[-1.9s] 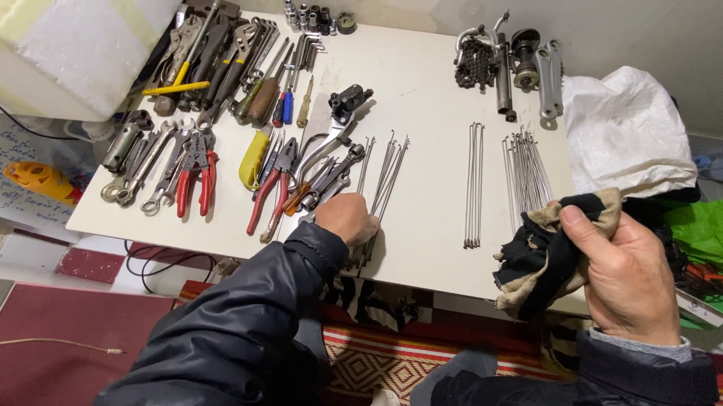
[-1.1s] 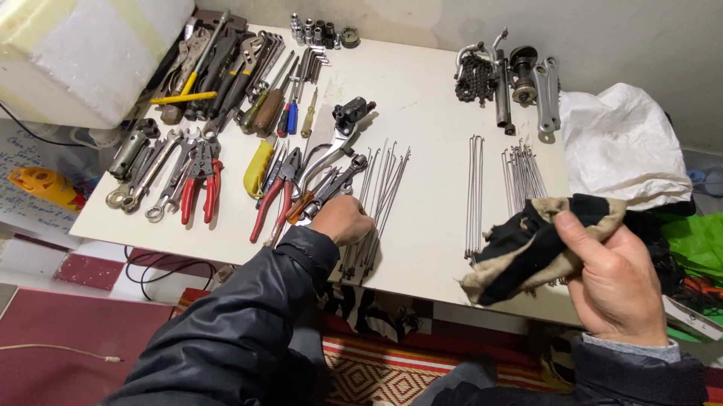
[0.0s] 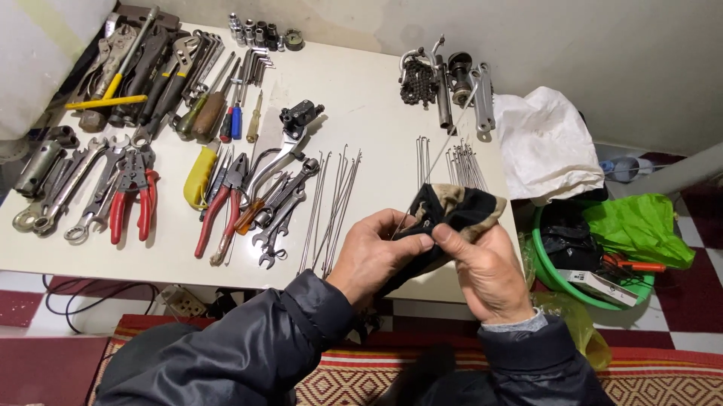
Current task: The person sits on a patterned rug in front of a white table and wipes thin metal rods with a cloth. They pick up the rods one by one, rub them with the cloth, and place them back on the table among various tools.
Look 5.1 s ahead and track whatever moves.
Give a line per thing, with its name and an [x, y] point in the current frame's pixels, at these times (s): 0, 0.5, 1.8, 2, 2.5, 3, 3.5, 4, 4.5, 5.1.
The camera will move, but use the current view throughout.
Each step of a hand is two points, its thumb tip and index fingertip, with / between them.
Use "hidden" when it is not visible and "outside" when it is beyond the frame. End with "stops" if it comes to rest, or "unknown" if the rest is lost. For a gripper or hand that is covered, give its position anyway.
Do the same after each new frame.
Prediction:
black and beige striped cloth: [447, 223] [409, 209] [428, 219] [427, 220] [421, 222] [426, 225] [431, 223] [435, 233] [424, 241] [446, 240]
thin metal spoke: [435, 161] [382, 157] [406, 153] [405, 153] [374, 176] [380, 160] [357, 164] [363, 178] [361, 162] [409, 212]
left hand: [434, 237]/[419, 227] [423, 223]/[404, 222] [401, 240]/[421, 209] [398, 237]/[420, 209] [405, 204]/[406, 220] [423, 240]/[415, 223] [401, 214]/[396, 214] [410, 204]/[396, 216] [400, 244]/[396, 225] [398, 218]/[405, 224]
right hand: [430, 226]/[437, 191] [396, 250]/[409, 205] [438, 225]/[434, 195] [435, 228]/[436, 187] [436, 248]/[445, 199] [439, 230]/[433, 207] [474, 218]/[460, 201] [488, 215]/[464, 194] [457, 232]/[450, 219] [485, 218]/[471, 192]

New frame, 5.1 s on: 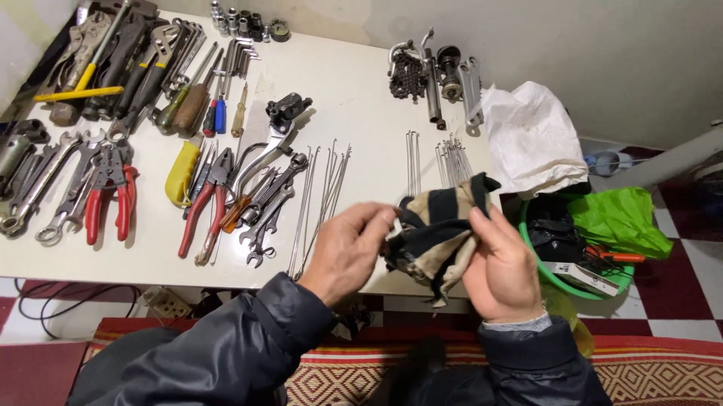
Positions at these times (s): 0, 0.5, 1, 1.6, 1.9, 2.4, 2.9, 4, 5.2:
black and beige striped cloth: [438, 233] [422, 219] [440, 230] [436, 239] [496, 218] [437, 238] [466, 233] [437, 234] [481, 218]
thin metal spoke: [401, 205] [455, 212] [462, 185] [474, 192] [463, 229] [464, 224] [466, 232] [474, 207] [466, 233]
left hand: [390, 212]/[397, 218] [415, 242]/[416, 242] [403, 244]/[413, 244] [410, 254]/[417, 253] [398, 278]/[396, 282] [403, 259]/[402, 259] [409, 277]/[405, 279] [410, 258]/[409, 261] [416, 277]/[411, 278]
right hand: [477, 211]/[463, 185] [440, 234]/[433, 213] [495, 199]/[456, 181] [454, 214]/[452, 197] [537, 185]/[531, 182] [471, 215]/[466, 200] [511, 206]/[480, 193] [471, 214]/[466, 194] [527, 192]/[521, 188]

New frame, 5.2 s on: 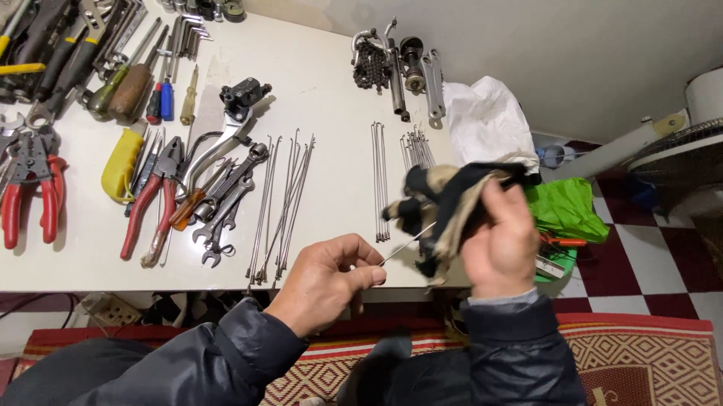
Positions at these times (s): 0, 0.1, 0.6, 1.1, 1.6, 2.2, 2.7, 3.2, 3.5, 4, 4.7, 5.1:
black and beige striped cloth: [446, 211] [395, 228] [370, 259] [343, 273] [348, 258] [345, 278] [345, 269] [344, 288] [346, 273] [341, 281] stops
thin metal spoke: [432, 226] [416, 220] [383, 174] [298, 149] [269, 142] [311, 151] [302, 148] [310, 155] [307, 152] [318, 150] [322, 150] [327, 145]
left hand: [383, 272]/[378, 273] [384, 259]/[379, 251] [374, 198]/[375, 189] [308, 154]/[306, 154] [274, 134]/[273, 137] [339, 189]/[335, 183] [332, 186]/[323, 186] [332, 188]/[332, 184] [336, 188]/[325, 191] [339, 193]/[342, 180] [340, 195]/[345, 177] [340, 196]/[350, 176]
right hand: [489, 184]/[484, 181] [421, 211]/[424, 188] [373, 246]/[369, 231] [370, 256]/[359, 240] [359, 258]/[361, 239] [366, 257]/[371, 247] [359, 263]/[368, 253] [367, 262]/[373, 250] stops

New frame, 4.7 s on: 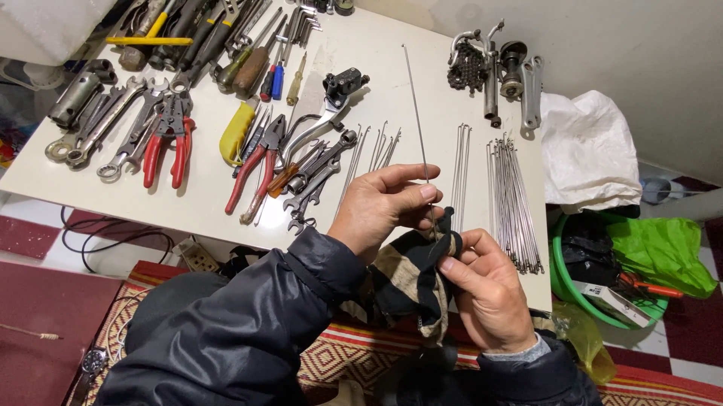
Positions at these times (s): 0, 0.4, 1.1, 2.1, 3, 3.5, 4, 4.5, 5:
black and beige striped cloth: [416, 274] [414, 275] [426, 263] [427, 267] [441, 253] [443, 264] [457, 254] [472, 245] [493, 237]
thin metal spoke: [423, 144] [428, 140] [435, 133] [435, 139] [384, 131] [403, 132] [417, 131] [504, 192] [564, 198]
left hand: [433, 190]/[438, 174] [432, 191]/[443, 174] [438, 201]/[446, 172] [442, 209]/[447, 191] [419, 179]/[413, 165] [445, 211]/[444, 204] [443, 206]/[447, 193] [462, 251]/[467, 241] [458, 250]/[465, 243]
right hand: [446, 259]/[451, 246] [444, 262]/[448, 247] [459, 255]/[460, 237] [444, 255]/[458, 247] [457, 248]/[468, 236] [469, 253]/[475, 244] [485, 242]/[491, 221] [500, 224]/[502, 209] [511, 222]/[513, 215]

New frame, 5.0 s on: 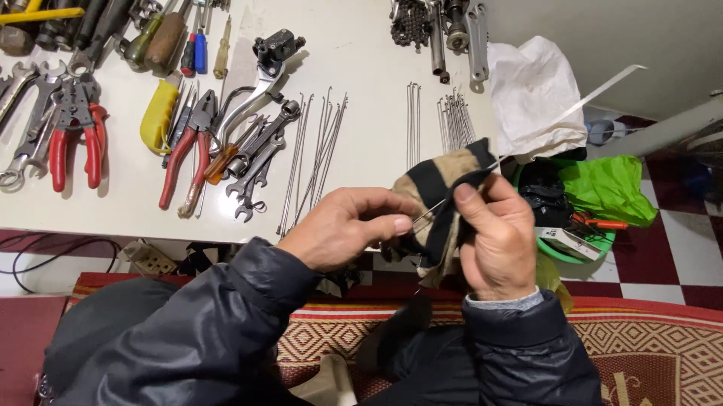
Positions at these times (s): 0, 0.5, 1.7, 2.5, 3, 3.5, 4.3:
black and beige striped cloth: [442, 203] [455, 205] [459, 208] [457, 209] [421, 233] [513, 202] [475, 219]
thin metal spoke: [508, 153] [520, 167] [531, 166] [522, 167] [511, 156] [521, 187] [525, 187]
left hand: [409, 221]/[417, 212] [403, 243]/[407, 241] [415, 232]/[416, 239] [418, 234]/[417, 240] [416, 232]/[410, 230] [401, 244]/[397, 259] [408, 234]/[402, 237]
right hand: [458, 185]/[460, 177] [487, 176]/[487, 175] [487, 179]/[484, 182] [487, 177]/[482, 178] [423, 209]/[422, 208] [576, 162]/[561, 152] [520, 187]/[501, 177]

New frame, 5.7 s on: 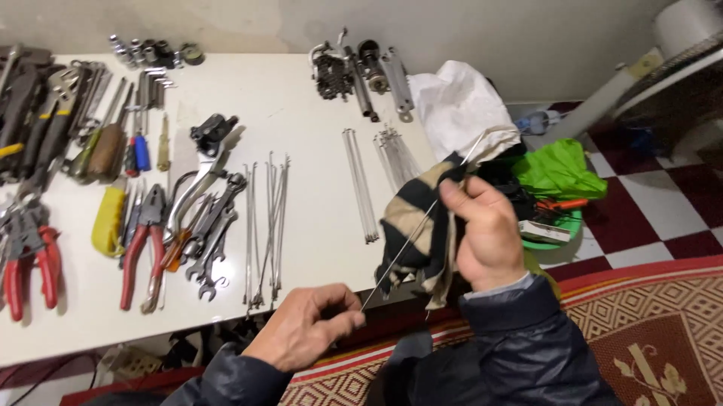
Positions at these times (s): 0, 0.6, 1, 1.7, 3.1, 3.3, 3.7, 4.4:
black and beige striped cloth: [420, 226] [420, 236] [379, 290] [374, 264] [362, 313] [374, 274] [360, 270] [360, 283]
thin metal spoke: [424, 220] [428, 214] [364, 169] [274, 192] [265, 189] [253, 188] stops
left hand: [359, 316]/[355, 325] [371, 307]/[362, 317] [346, 246]/[341, 235] [303, 199]/[310, 204] [305, 208]/[308, 194] [289, 199]/[290, 194] [296, 203]/[296, 202] [293, 205]/[299, 193]
right hand: [444, 187]/[435, 179] [438, 198]/[432, 189] [358, 258]/[361, 260] [369, 245]/[364, 238] [367, 248]/[361, 255] [389, 230]/[382, 235] [368, 255]/[370, 257] [366, 248]/[362, 253]

